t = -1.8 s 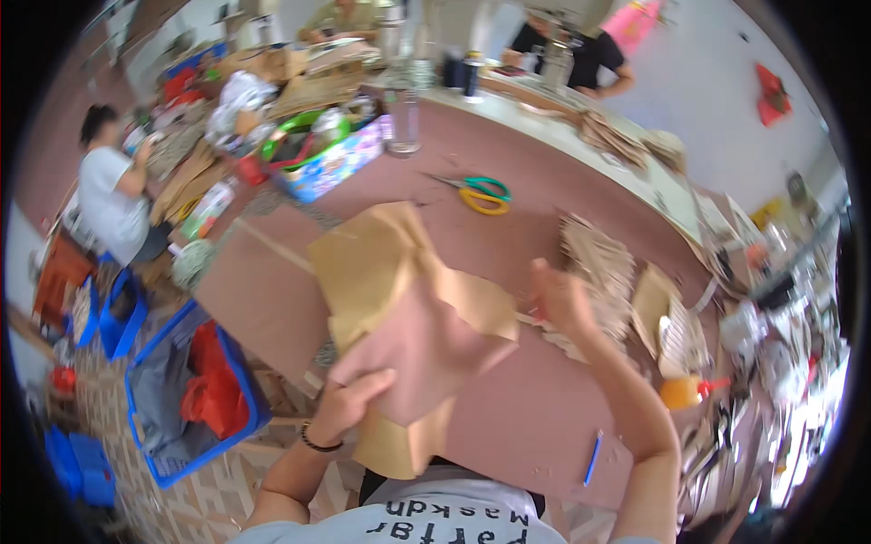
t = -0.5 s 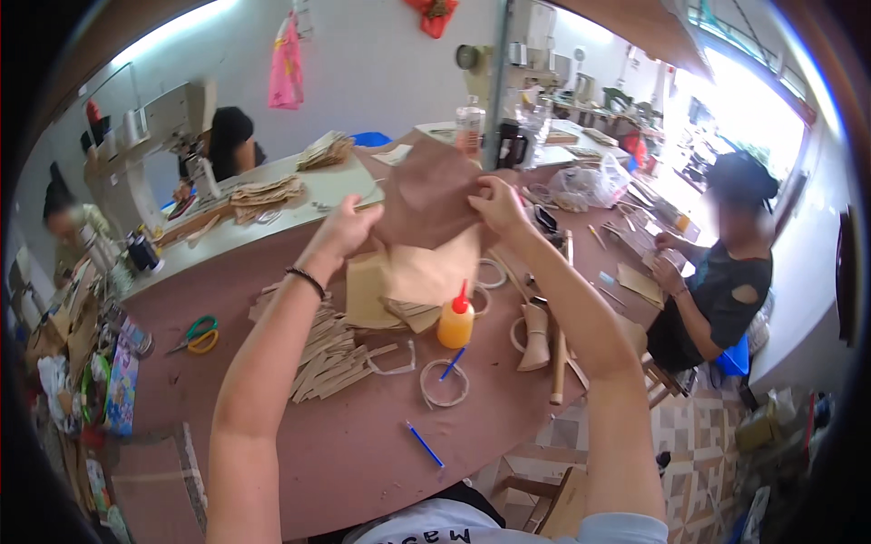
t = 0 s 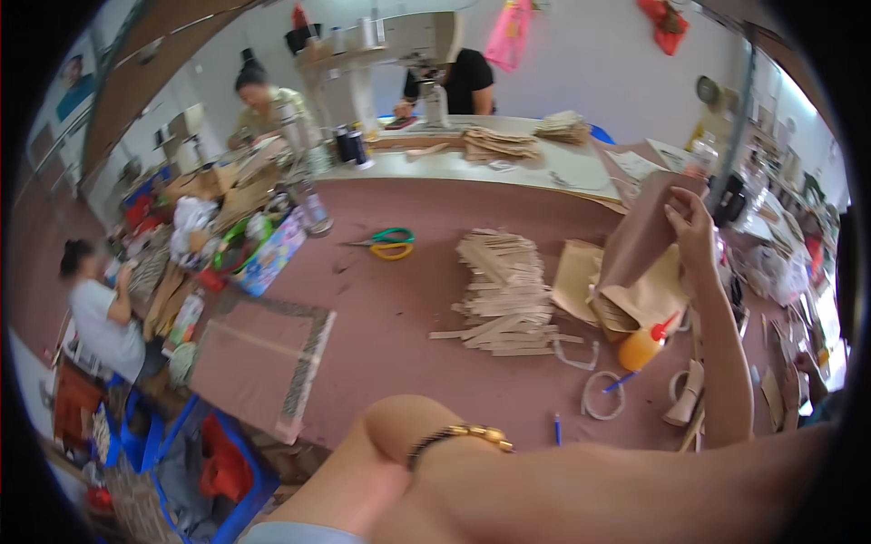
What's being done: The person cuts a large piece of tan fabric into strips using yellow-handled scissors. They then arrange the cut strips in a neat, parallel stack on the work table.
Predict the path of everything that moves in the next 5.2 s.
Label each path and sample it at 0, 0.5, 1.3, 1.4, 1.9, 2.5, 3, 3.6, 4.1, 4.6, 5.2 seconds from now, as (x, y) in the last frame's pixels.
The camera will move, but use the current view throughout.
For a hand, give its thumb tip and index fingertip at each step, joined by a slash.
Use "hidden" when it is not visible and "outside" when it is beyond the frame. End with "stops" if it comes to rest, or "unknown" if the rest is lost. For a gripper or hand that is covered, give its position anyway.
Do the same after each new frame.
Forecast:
large tan fabric sheet with pink back: (645, 231) (511, 268) (438, 317) (424, 306) (468, 338) (447, 393) (452, 397) (450, 432) (464, 413) (469, 415) (472, 401)
large pile of beige strips: (504, 295) (504, 295) (504, 295) (504, 295) (504, 295) (504, 295) (490, 259) (493, 255) (491, 253) (494, 254) (495, 261)
right hand: (663, 207)/(667, 188) (529, 239)/(535, 192) (494, 352)/(496, 310) (498, 365)/(499, 327) (578, 432)/(573, 403) (506, 353)/(494, 316) (497, 313)/(494, 275) (466, 322)/(458, 295) (502, 305)/(495, 285) (505, 306)/(504, 286) (519, 282)/(522, 267)

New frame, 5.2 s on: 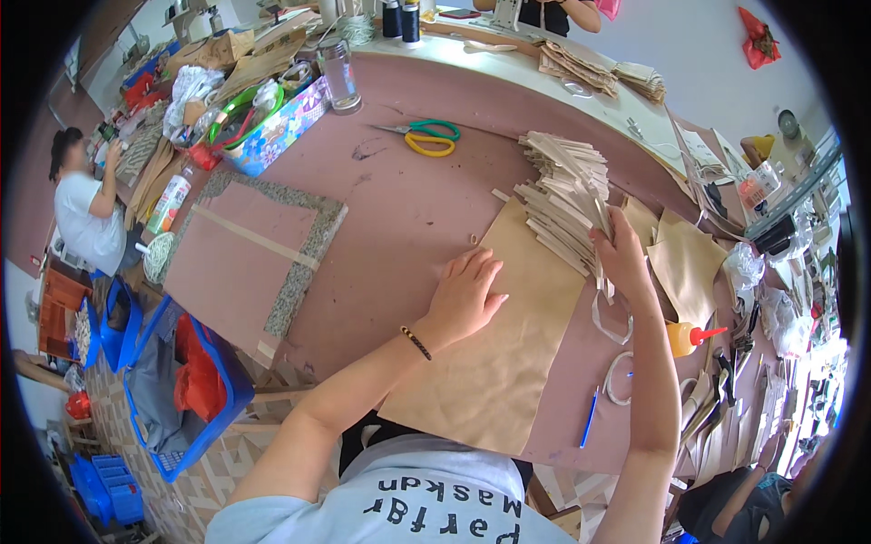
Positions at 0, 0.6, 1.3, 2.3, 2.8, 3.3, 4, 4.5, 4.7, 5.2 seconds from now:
small bunch of beige strips: (599, 224) (497, 312) (477, 344) (482, 352) stops
left hand: (500, 298)/(499, 263) (431, 344)/(428, 319) (420, 357)/(415, 330) (484, 253)/(487, 245) (479, 247)/(480, 244) (471, 288)/(472, 280) (467, 268)/(473, 257) (457, 253)/(461, 245) (455, 245)/(458, 235) (473, 273)/(483, 232)
right hand: (592, 233)/(599, 218) (517, 332)/(525, 295) (505, 340)/(512, 330) (535, 273)/(538, 266) (538, 266)/(538, 260) (527, 307)/(524, 296) (533, 284)/(523, 265) (534, 292)/(528, 276) (539, 320)/(538, 304) (530, 285)/(549, 254)

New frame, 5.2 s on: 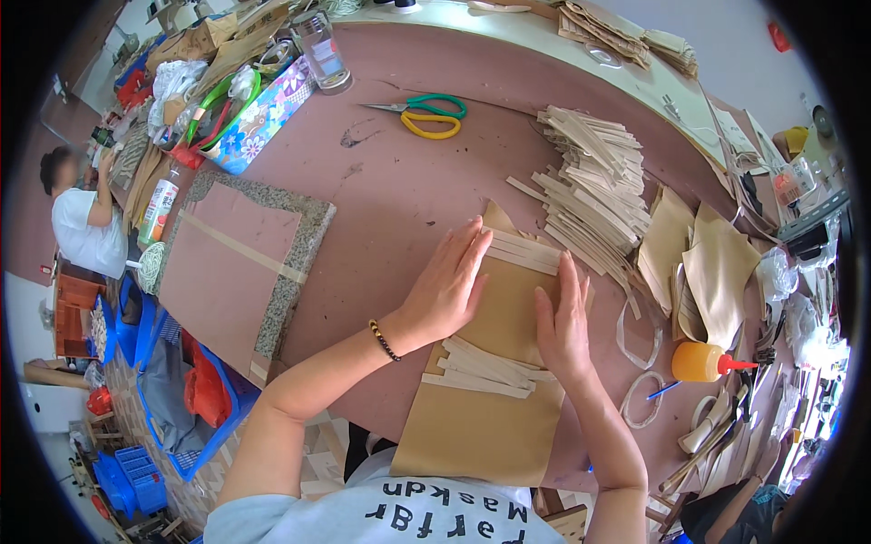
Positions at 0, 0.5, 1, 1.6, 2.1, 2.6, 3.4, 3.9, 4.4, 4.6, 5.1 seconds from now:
left hand: (478, 280)/(490, 235) (457, 377)/(473, 362) (484, 297)/(494, 277) (485, 289)/(485, 283) (486, 295)/(483, 289) (478, 310)/(479, 305) (480, 310)/(483, 299) (473, 318)/(481, 303) (470, 310)/(479, 295) (472, 302)/(481, 287) (472, 293)/(482, 276)
right hand: (544, 293)/(567, 257) (542, 390)/(546, 367) (553, 320)/(556, 303) (545, 299)/(547, 289) (537, 305)/(539, 300) (526, 321)/(527, 317) (532, 293)/(532, 284) (533, 335)/(529, 318) (539, 334)/(528, 312) (541, 321)/(531, 299) (541, 312)/(533, 292)

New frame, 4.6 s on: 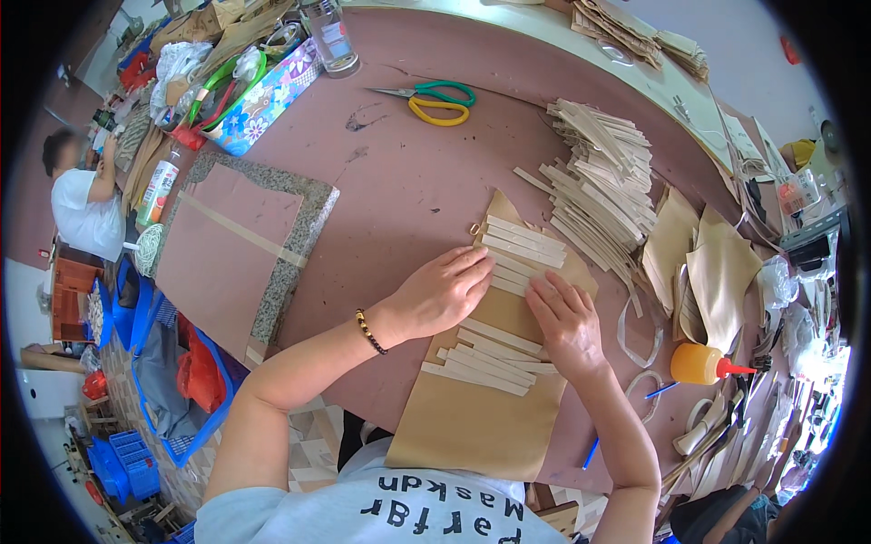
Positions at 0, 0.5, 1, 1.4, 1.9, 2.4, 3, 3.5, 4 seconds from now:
left hand: (475, 292)/(484, 276) (475, 283)/(486, 266) (493, 229)/(493, 195) (487, 214)/(493, 189) (477, 231)/(477, 224) (469, 221)/(471, 192) (493, 262)/(493, 221) (457, 435)/(468, 411) (457, 373)/(455, 365)
right hand: (543, 315)/(534, 292) (543, 306)/(536, 284) (605, 249)/(586, 226) (595, 244)/(578, 221) (523, 283)/(545, 240) unknown

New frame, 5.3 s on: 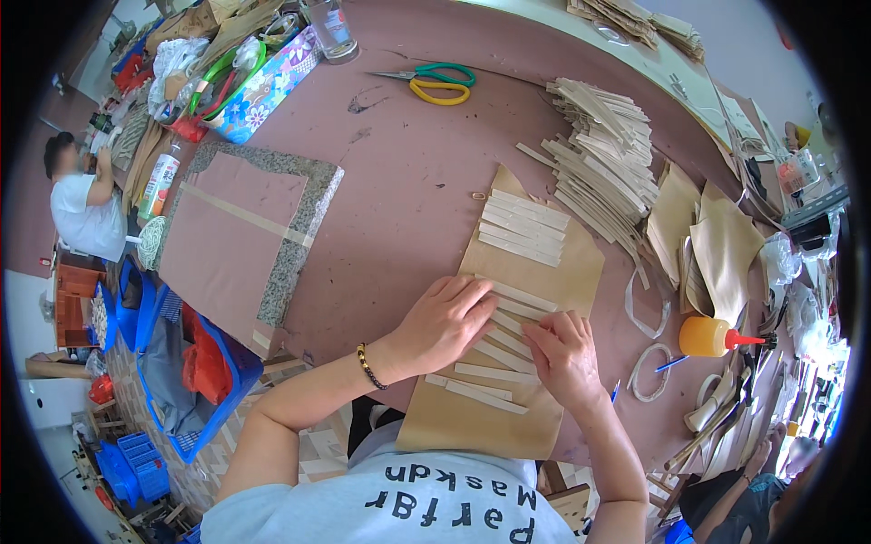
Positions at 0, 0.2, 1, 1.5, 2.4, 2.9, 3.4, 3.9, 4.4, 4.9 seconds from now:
small bunch of beige strips: (504, 337) (504, 332) (504, 328) (496, 348) (494, 367) stops
left hand: (484, 326)/(490, 305) (482, 320)/(488, 301) (470, 311)/(480, 295) (474, 283)/(482, 267) (534, 249)/(524, 199) (558, 263)/(540, 207) (524, 291)/(520, 229) (510, 308)/(505, 245) (510, 303)/(506, 239) (511, 285)/(510, 220)
right hand: (531, 340)/(529, 330) (529, 330)/(528, 313) (536, 336)/(527, 314) (542, 308)/(531, 287) (535, 259)/(550, 220) (549, 266)/(563, 225) (533, 289)/(552, 245) (546, 287)/(568, 247) (526, 301)/(552, 257) (546, 283)/(571, 244)

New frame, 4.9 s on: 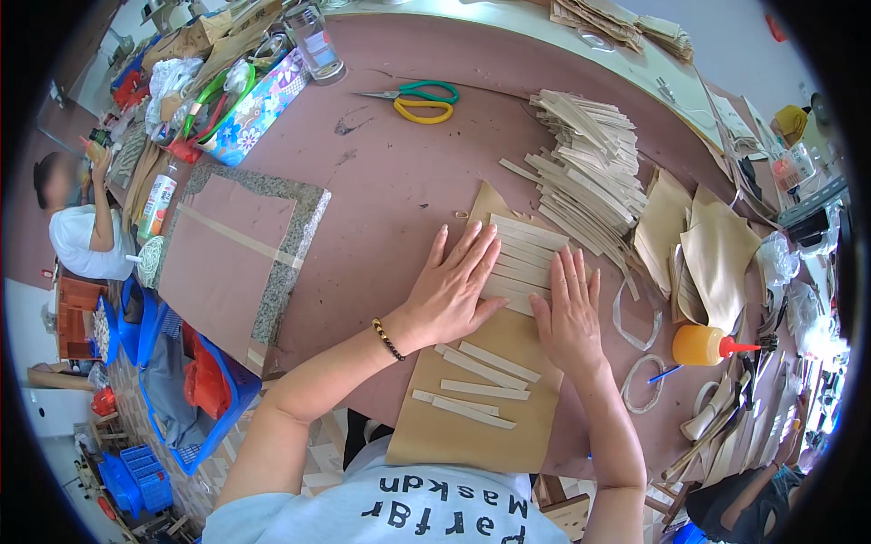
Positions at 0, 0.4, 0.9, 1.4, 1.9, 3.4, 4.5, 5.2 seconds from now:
small bunch of beige strips: (480, 382) (480, 382) (480, 382) (480, 382) (480, 382) (485, 384) (497, 365) (495, 354)
left hand: (499, 302)/(495, 237) (500, 301)/(495, 238) (499, 297)/(492, 233) (483, 335)/(479, 270) (481, 340)/(486, 279) (457, 363)/(471, 335) (478, 361)/(485, 349) (463, 349)/(475, 332)
right hand: (534, 298)/(559, 258) (536, 288)/(558, 251) (535, 288)/(559, 247) (521, 339)/(556, 296) (520, 350)/(554, 304) (530, 383)/(531, 361) (531, 379)/(533, 371) (540, 367)/(533, 345)

